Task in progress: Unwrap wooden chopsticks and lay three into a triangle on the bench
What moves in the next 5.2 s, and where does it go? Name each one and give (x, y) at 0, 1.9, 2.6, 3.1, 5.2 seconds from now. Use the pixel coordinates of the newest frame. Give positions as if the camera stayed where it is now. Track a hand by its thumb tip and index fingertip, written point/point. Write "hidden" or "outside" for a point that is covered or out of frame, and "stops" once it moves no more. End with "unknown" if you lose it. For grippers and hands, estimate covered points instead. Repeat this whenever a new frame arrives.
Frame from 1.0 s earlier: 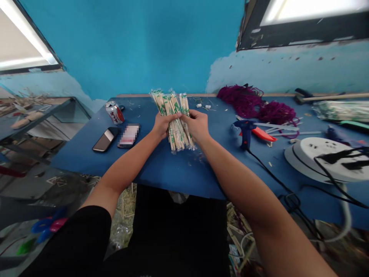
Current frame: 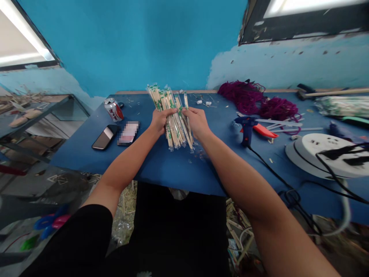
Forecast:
bundle of wrapped chopsticks: (170, 118) (156, 105) stops
small bunch of wooden chopsticks: hidden hidden (194, 107) (191, 108) (180, 116)
left hand: (178, 109)/(172, 106) (192, 80)/(202, 96) (204, 109)/(203, 118) (192, 92)/(198, 96) (185, 94)/(187, 97)

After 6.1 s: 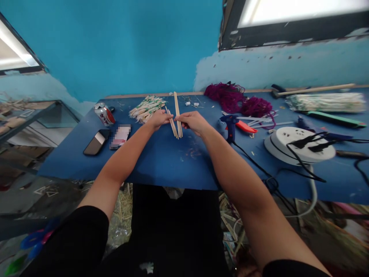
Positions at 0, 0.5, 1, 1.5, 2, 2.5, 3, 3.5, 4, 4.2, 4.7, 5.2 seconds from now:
small bunch of wooden chopsticks: (177, 119) (188, 123) (191, 121) stops
single wooden chopstick: hidden hidden (150, 138) (152, 133) (155, 138) (157, 140) stops
single wooden chopstick: hidden hidden (177, 128) (181, 122) (191, 154) (179, 155) (177, 154) (177, 153) (176, 152) stops
left hand: (173, 107)/(172, 109) (175, 105)/(176, 105) (158, 134)/(160, 131) (157, 129)/(161, 124) (158, 131)/(160, 123) (159, 132)/(162, 124) (160, 132)/(163, 126) (161, 132)/(163, 126) (162, 127)/(161, 123) (158, 135)/(158, 130) (154, 157)/(155, 156) (155, 157)/(158, 153)
right hand: (170, 118)/(176, 122) (171, 120)/(176, 125) (179, 132)/(179, 131) (183, 125)/(182, 125) (187, 149)/(185, 150) (179, 159)/(175, 156) (178, 156)/(174, 154) (177, 156)/(174, 154) (176, 155)/(173, 149) (197, 146)/(194, 142) (195, 145)/(189, 142) (195, 143)/(189, 142)

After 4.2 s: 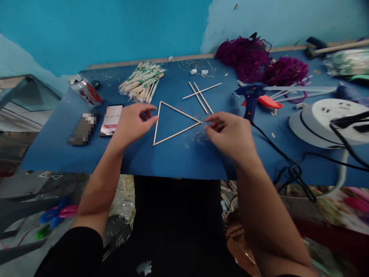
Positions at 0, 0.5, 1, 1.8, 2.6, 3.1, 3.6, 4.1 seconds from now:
left hand: (156, 116)/(156, 110) (152, 144)/(153, 142) (154, 143)/(157, 139) (153, 141)/(156, 136) (153, 141)/(156, 139) (154, 142)/(155, 136) (113, 131)/(112, 122) (110, 131)/(109, 118)

